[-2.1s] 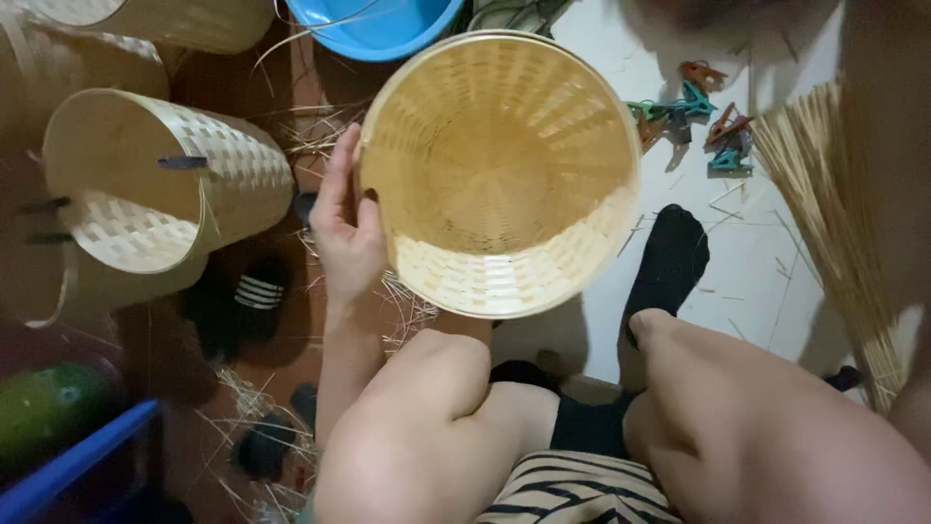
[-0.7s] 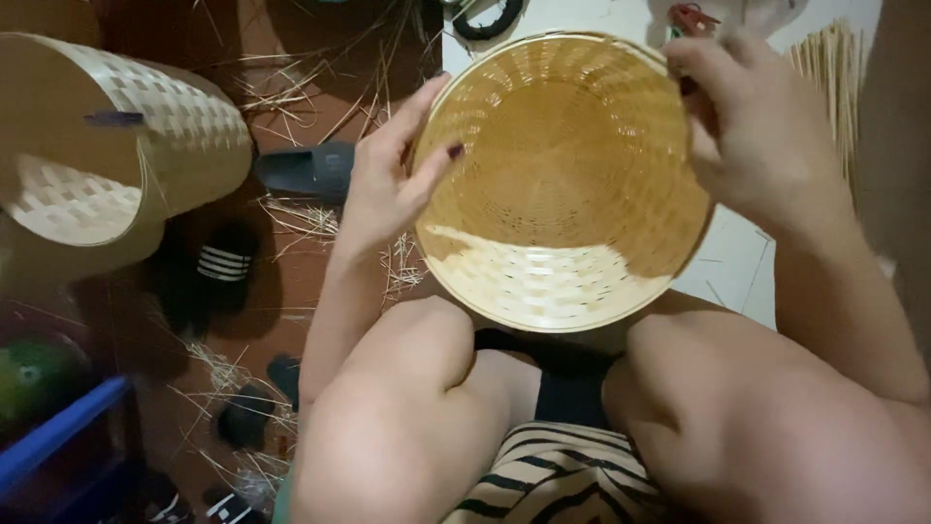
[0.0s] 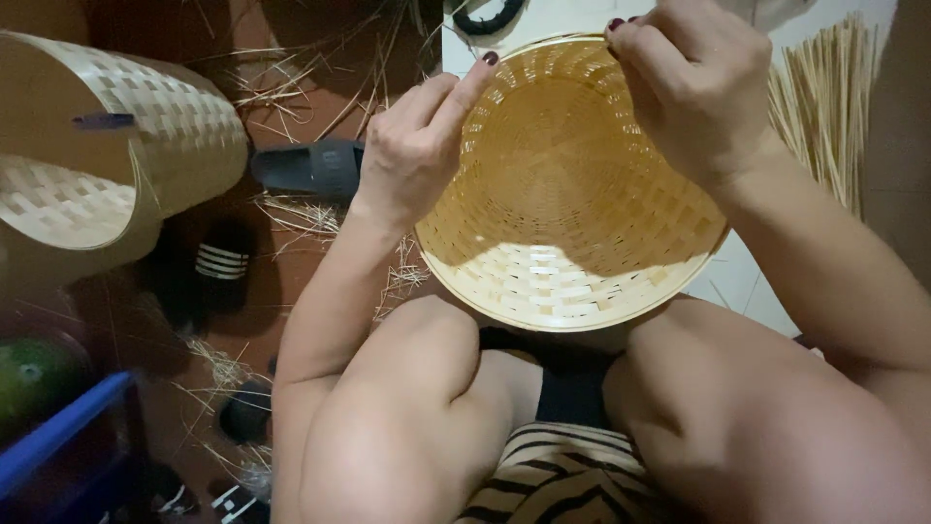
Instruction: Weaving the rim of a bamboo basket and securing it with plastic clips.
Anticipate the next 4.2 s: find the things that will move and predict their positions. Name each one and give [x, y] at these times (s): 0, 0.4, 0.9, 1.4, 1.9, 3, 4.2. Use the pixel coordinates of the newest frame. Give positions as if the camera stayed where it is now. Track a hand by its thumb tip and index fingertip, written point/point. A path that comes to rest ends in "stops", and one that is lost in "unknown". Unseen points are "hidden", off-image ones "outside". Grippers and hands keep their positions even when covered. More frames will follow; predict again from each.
round woven bamboo basket: [570, 183] [580, 190] [579, 194] [555, 194] [577, 189] [575, 188] [592, 212]
left hand: [450, 103]/[485, 55] [466, 108]/[468, 76] [467, 110]/[467, 80] [423, 145]/[439, 90] [449, 118]/[465, 80] [474, 100]/[480, 42] [470, 119]/[491, 87]
right hand: [637, 44]/[638, 57] [628, 35]/[638, 52] [636, 52]/[642, 57] [624, 98]/[625, 40] [683, 47]/[662, 39] [604, 45]/[603, 28] [779, 57]/[776, 20]

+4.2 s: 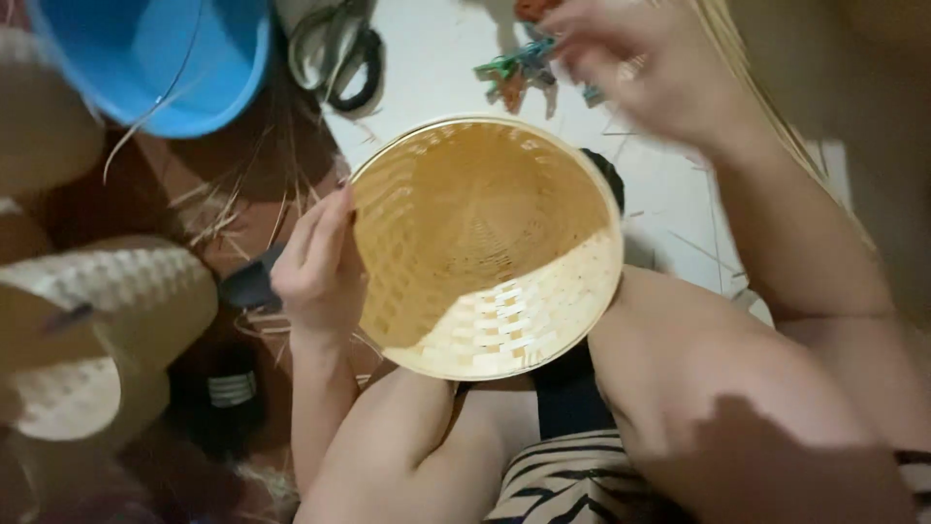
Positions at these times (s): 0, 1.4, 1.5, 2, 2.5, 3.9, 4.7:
round woven bamboo basket: [484, 247] [481, 258] [480, 259] [468, 259] [465, 259] [470, 255] [478, 250]
thin bamboo strip: hidden hidden hidden [473, 109] [482, 93] [453, 131] [463, 120]
left hand: [345, 217]/[343, 188] [355, 235]/[349, 194] [354, 237]/[349, 194] [350, 243]/[346, 189] [349, 243]/[344, 189] [376, 186]/[375, 161] [371, 188]/[382, 158]
right hand: [572, 60]/[555, 33] [588, 45]/[559, 25] [588, 45]/[559, 25] [589, 49]/[547, 60] [604, 47]/[569, 43] [549, 95]/[510, 112] [573, 92]/[522, 84]

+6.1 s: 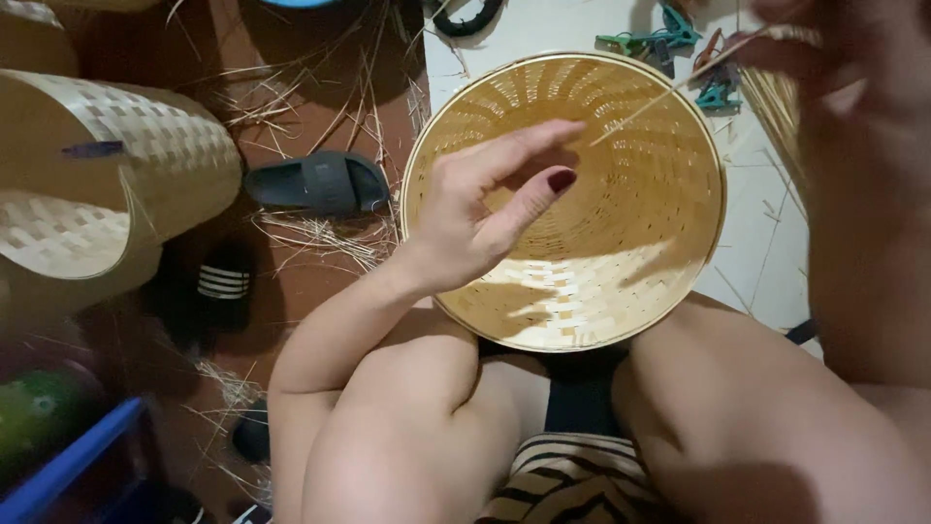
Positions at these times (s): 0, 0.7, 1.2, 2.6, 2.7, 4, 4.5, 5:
thin bamboo strip: [676, 87] [634, 84] [597, 147] [599, 146] [602, 111] [573, 53] [566, 60] [565, 65]
left hand: [554, 181]/[571, 124] [524, 179]/[531, 192] [520, 230]/[534, 217] [498, 189]/[519, 186] [461, 129]/[470, 105] [472, 119]/[479, 71] [483, 100]/[491, 81] [474, 109]/[489, 83]
right hand: outside/[779, 16] [667, 91]/[677, 82] [654, 99]/[638, 99] [664, 132]/[645, 122] [658, 99]/[649, 89] unknown

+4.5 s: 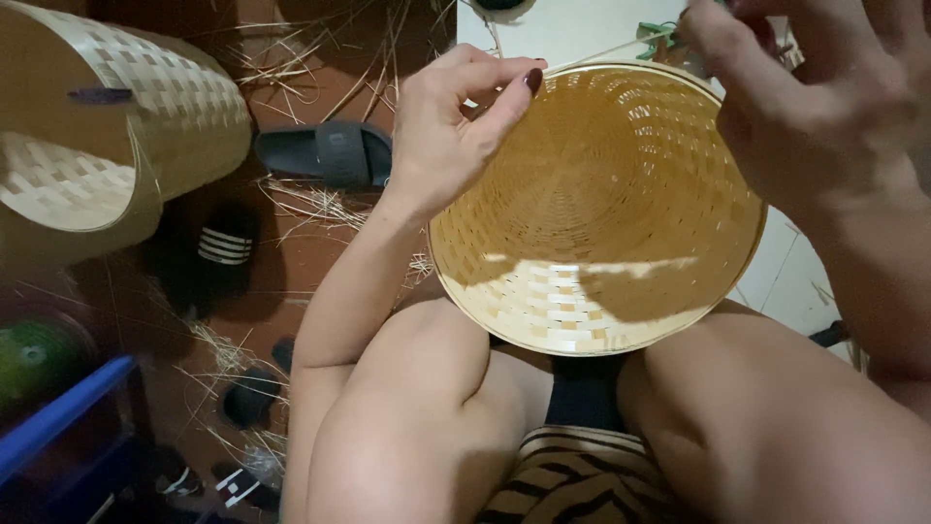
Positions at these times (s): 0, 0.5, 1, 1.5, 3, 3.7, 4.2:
thin bamboo strip: [626, 48] [623, 53] [612, 55] [627, 46] [592, 64] [591, 64] [587, 40]
left hand: [529, 84]/[538, 63] [517, 93]/[536, 65] [507, 77]/[534, 69] [492, 69]/[528, 64] [515, 91]/[522, 78] [503, 102]/[555, 67] [465, 105]/[522, 56]

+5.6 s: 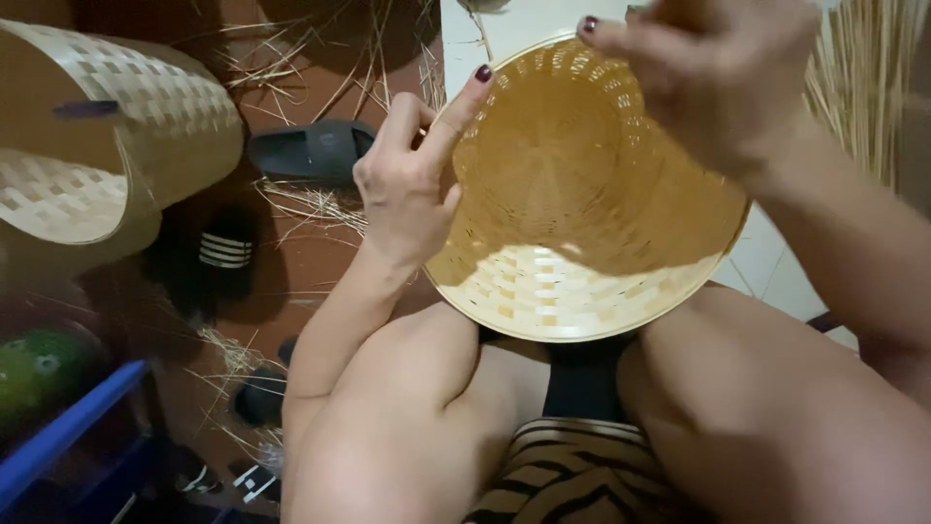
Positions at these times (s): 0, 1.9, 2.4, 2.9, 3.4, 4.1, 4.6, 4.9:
round woven bamboo basket: [585, 186] hidden hidden [590, 159] [603, 178] [591, 179] [605, 171] [605, 184]
thin bamboo strip: [560, 39] hidden hidden hidden [508, 29] [539, 19] outside [564, 20]
orange plastic clip: hidden [282, 51] [370, 20] [394, 144] [410, 228] [409, 254] [427, 278] [425, 281]
left hand: [439, 156]/[479, 81] [284, 72]/[273, 77] [355, 32]/[318, 6] [464, 71]/outside [465, 91]/[468, 47] [472, 75]/[493, 33] [473, 112]/[487, 39] [442, 130]/[488, 54]

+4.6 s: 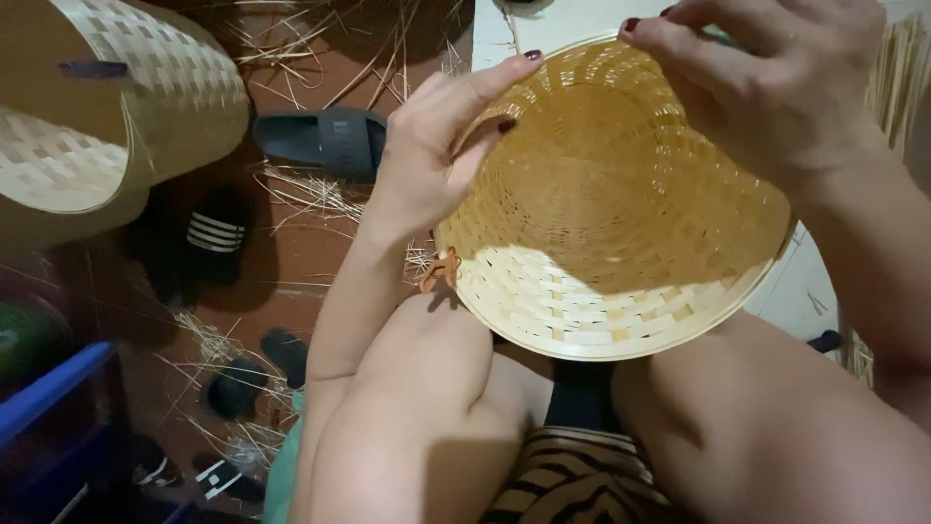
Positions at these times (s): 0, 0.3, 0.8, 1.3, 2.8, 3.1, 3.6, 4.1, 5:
round woven bamboo basket: [614, 195] [613, 207] [614, 209] [615, 213] [633, 185] [627, 198] [621, 202] [613, 193] [620, 192]
thin bamboo strip: [596, 38] [596, 59] [597, 67] [593, 64] [612, 36] [606, 66] [601, 78] [624, 57] [655, 48]
orange plastic clip: [441, 271] [438, 274] [441, 278] [444, 282] [570, 342] [565, 345] [564, 347] [565, 345] [579, 349]
left hand: [503, 127]/[528, 66] [472, 139]/[527, 78] [510, 97]/[543, 80] [525, 96]/[561, 49] [489, 117]/[554, 55] [496, 137]/[554, 80] [498, 136]/[558, 93] [496, 120]/[535, 67] [484, 136]/[545, 68]
right hand: [680, 54]/[663, 52] [684, 66]/[654, 63] [675, 67]/[644, 66] [683, 65]/[640, 71] [713, 49]/[678, 58] [697, 73]/[667, 73] [675, 78]/[645, 76] [704, 89]/[693, 69] [741, 96]/[744, 90]

